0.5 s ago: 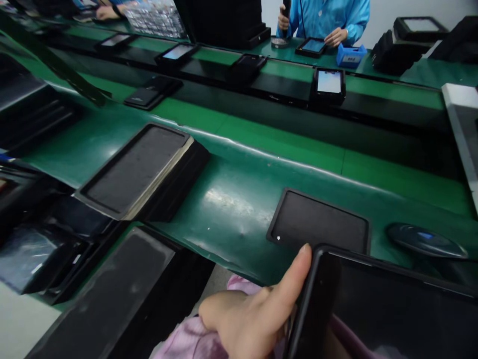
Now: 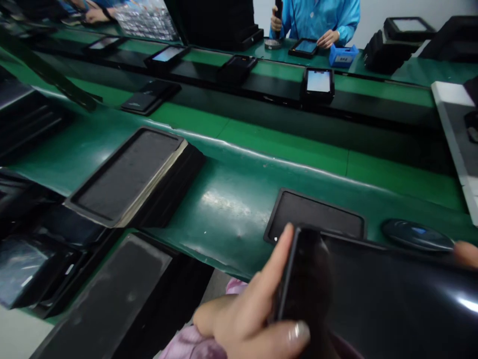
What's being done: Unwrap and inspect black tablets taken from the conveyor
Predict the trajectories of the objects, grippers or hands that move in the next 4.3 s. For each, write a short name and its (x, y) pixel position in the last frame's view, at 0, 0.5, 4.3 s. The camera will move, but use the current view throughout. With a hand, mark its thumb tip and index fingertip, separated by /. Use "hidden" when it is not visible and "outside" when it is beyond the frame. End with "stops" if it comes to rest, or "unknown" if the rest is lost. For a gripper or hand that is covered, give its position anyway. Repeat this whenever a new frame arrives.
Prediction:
black tablet: (381, 299) (313, 225) hidden
black foam tray: (317, 219) (317, 219) (97, 168)
left hand: (301, 306)/(288, 224) (291, 221)/(283, 204) (119, 198)/(119, 194)

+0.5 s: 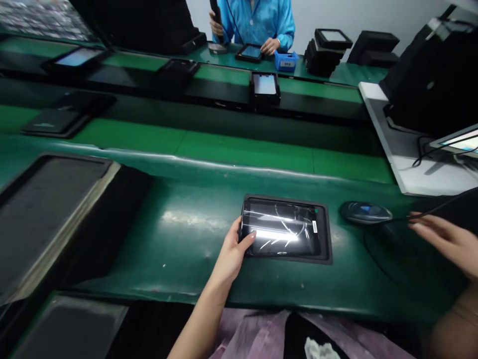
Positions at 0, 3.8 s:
black foam tray: (290, 230) outside
left hand: (257, 230)/(250, 214) (7, 263)/(11, 256)

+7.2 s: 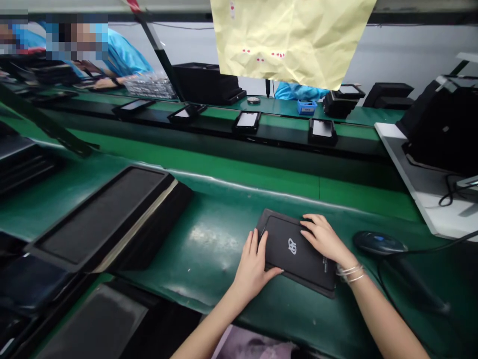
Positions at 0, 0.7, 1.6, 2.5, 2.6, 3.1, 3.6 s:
black tablet: (299, 251) (291, 234) (289, 243) (294, 242) stops
left hand: (277, 268)/(266, 232) (269, 258)/(261, 243) (266, 226)/(268, 223) (266, 226)/(268, 219) (264, 226)/(265, 218) (251, 246)/(254, 242) (258, 257)/(260, 246)
right hand: (303, 231)/(298, 224) (303, 238)/(296, 232) (275, 227)/(274, 222) (275, 226)/(274, 223) (275, 226)/(274, 223) (276, 225)/(274, 223) (325, 230)/(324, 225)

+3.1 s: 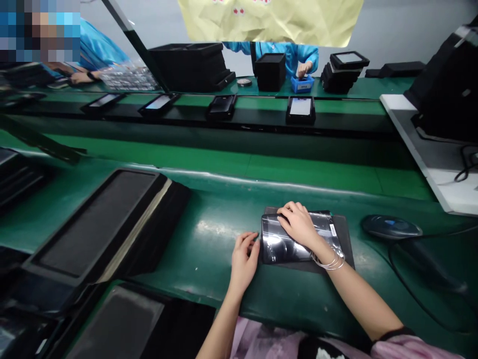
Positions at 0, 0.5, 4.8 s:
black tablet: (300, 237) (301, 237) (311, 291)
left hand: (255, 241)/(258, 236) (264, 251)/(264, 239) unknown
right hand: (279, 217)/(277, 215) (331, 218)/(330, 212) outside/(348, 237)

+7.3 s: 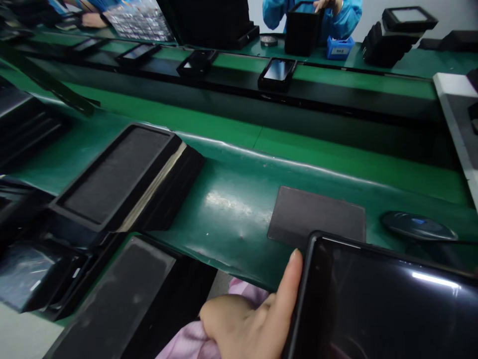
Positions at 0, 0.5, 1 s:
black tablet: (388, 304) (387, 301) (322, 224)
left hand: (277, 313)/(277, 270) (276, 295)/(297, 244) (297, 223)/(291, 211)

